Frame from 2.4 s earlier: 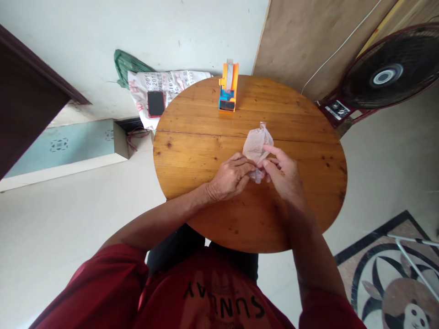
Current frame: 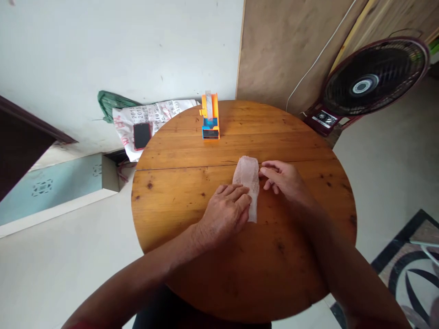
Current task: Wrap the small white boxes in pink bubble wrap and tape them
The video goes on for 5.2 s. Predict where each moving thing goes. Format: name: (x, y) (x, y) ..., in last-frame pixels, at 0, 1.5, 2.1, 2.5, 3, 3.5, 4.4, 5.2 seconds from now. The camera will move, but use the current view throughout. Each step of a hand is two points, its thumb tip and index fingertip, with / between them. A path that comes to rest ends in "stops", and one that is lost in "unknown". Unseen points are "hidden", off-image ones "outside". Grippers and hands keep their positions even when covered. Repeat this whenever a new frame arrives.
pink bubble wrap sheet: (247, 183) (248, 182) (247, 202) (248, 215) (241, 215) (244, 207) (235, 201) (233, 201)
small white box with red logo: hidden hidden hidden hidden hidden (243, 218) (238, 212) (237, 207)
left hand: (248, 203)/(250, 204) (245, 202)/(245, 204) (248, 202)/(234, 176) (238, 209)/(241, 190) (233, 215)/(243, 195) (247, 208)/(236, 211) (236, 188)/(226, 202) (234, 188)/(228, 201)
right hand: (259, 169)/(260, 167) (249, 173)/(250, 168) (249, 203)/(250, 201) (247, 219)/(243, 215) (244, 227)/(237, 215) (249, 209)/(245, 196) (240, 213)/(248, 175) (239, 207)/(243, 195)

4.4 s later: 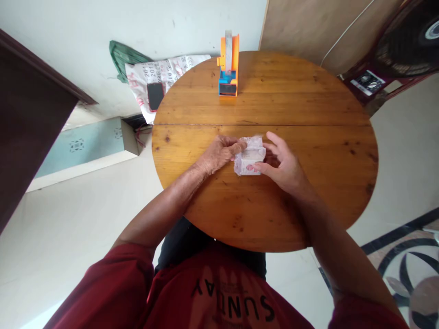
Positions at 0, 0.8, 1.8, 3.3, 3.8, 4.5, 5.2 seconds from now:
small white box with red logo: (251, 165) (250, 162) (252, 160) (253, 156) stops
left hand: (252, 141)/(240, 156) (250, 142)/(242, 155) (251, 144)/(245, 147) (251, 145)/(248, 143) (252, 151)/(250, 145) stops
right hand: (253, 166)/(265, 132) (253, 161)/(258, 151) (252, 161)/(259, 146) (257, 152)/(253, 151) (268, 136)/(269, 128) (262, 127)/(261, 123) (254, 136)/(254, 133)

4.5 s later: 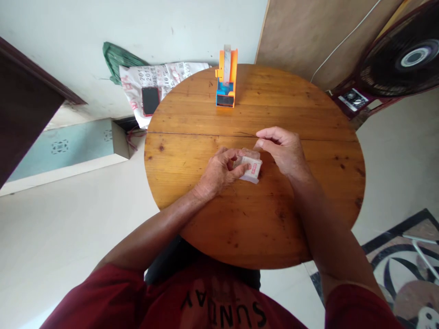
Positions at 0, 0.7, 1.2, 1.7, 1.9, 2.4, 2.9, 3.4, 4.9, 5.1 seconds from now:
left hand: (248, 165)/(246, 158) (249, 165)/(245, 159) (244, 163)/(244, 158) (244, 163)/(243, 156) (237, 161)/(237, 151) (252, 173)/(255, 154) (256, 178)/(257, 170) (237, 165)/(241, 147) (240, 178)/(252, 166) (232, 168)/(245, 146)
right hand: (258, 141)/(257, 137) (251, 151)/(251, 148) (254, 169)/(242, 165) (293, 149)/(286, 142) (273, 151)/(271, 147) (254, 174)/(253, 161) (253, 174)/(252, 165) (255, 185)/(257, 147) (250, 178)/(251, 154) (249, 183)/(253, 149)

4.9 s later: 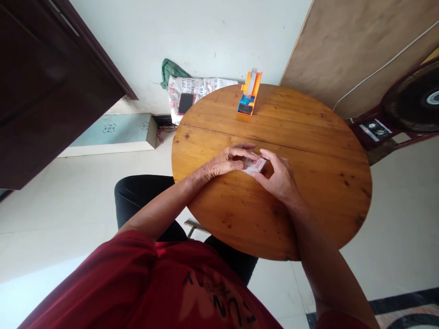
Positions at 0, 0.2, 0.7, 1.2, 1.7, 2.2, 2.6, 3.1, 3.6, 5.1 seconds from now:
left hand: (245, 168)/(257, 160) (240, 158)/(254, 143) (242, 161)/(252, 140) (250, 171)/(258, 144) (249, 173)/(259, 144) (250, 176)/(259, 143) (252, 175)/(261, 144) (252, 176)/(262, 143) (254, 183)/(263, 143) (246, 153)/(257, 145)
right hand: (253, 171)/(258, 151) (252, 175)/(260, 147) (250, 177)/(258, 147) (258, 171)/(260, 147) (257, 172)/(261, 147) (266, 164)/(263, 158) (258, 163)/(256, 163) (264, 156)/(260, 160) (283, 149)/(278, 149) (252, 162)/(260, 163)

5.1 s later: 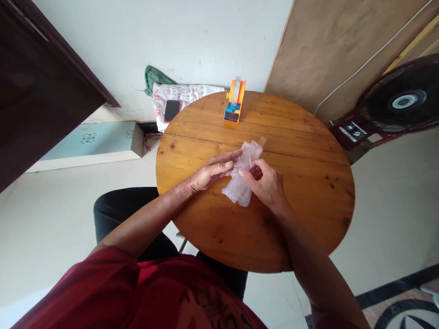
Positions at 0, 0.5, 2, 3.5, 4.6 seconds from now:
pink bubble wrap sheet: (243, 174) (247, 164) (241, 161) (237, 176) (227, 177)
left hand: (233, 164)/(244, 154) (224, 149)/(230, 148) (222, 152)/(218, 148) (225, 228)/(228, 230) (238, 219)/(243, 207)
right hand: (239, 171)/(248, 172) (268, 158)/(266, 163) (267, 160)/(266, 162) (267, 163)/(268, 158) (246, 178)/(246, 167)

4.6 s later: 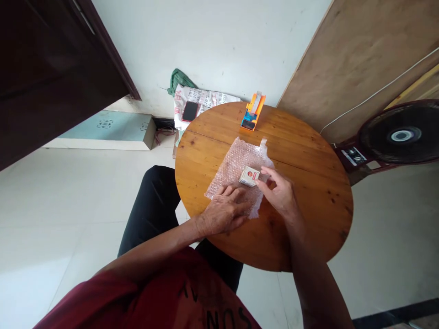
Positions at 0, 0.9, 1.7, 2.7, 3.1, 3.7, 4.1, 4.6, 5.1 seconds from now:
small white box with red logo: (250, 176) (265, 174) (297, 175) (297, 175) (297, 175) (297, 175) (297, 175) (292, 175) (308, 170)
left hand: (246, 217)/(251, 207) (245, 217)/(255, 204) (247, 219)/(257, 205) (246, 201)/(247, 174) (240, 204)/(246, 180) (241, 204)/(245, 178) (241, 203)/(245, 179) (242, 206)/(247, 183) (243, 209)/(247, 182)
right hand: (258, 180)/(258, 171) (266, 179)/(268, 168) (273, 181)/(268, 172) (252, 181)/(258, 165) (254, 179)/(258, 166) (260, 178)/(259, 167) (265, 177)/(260, 171) (290, 172)/(302, 161) (307, 168)/(312, 165)

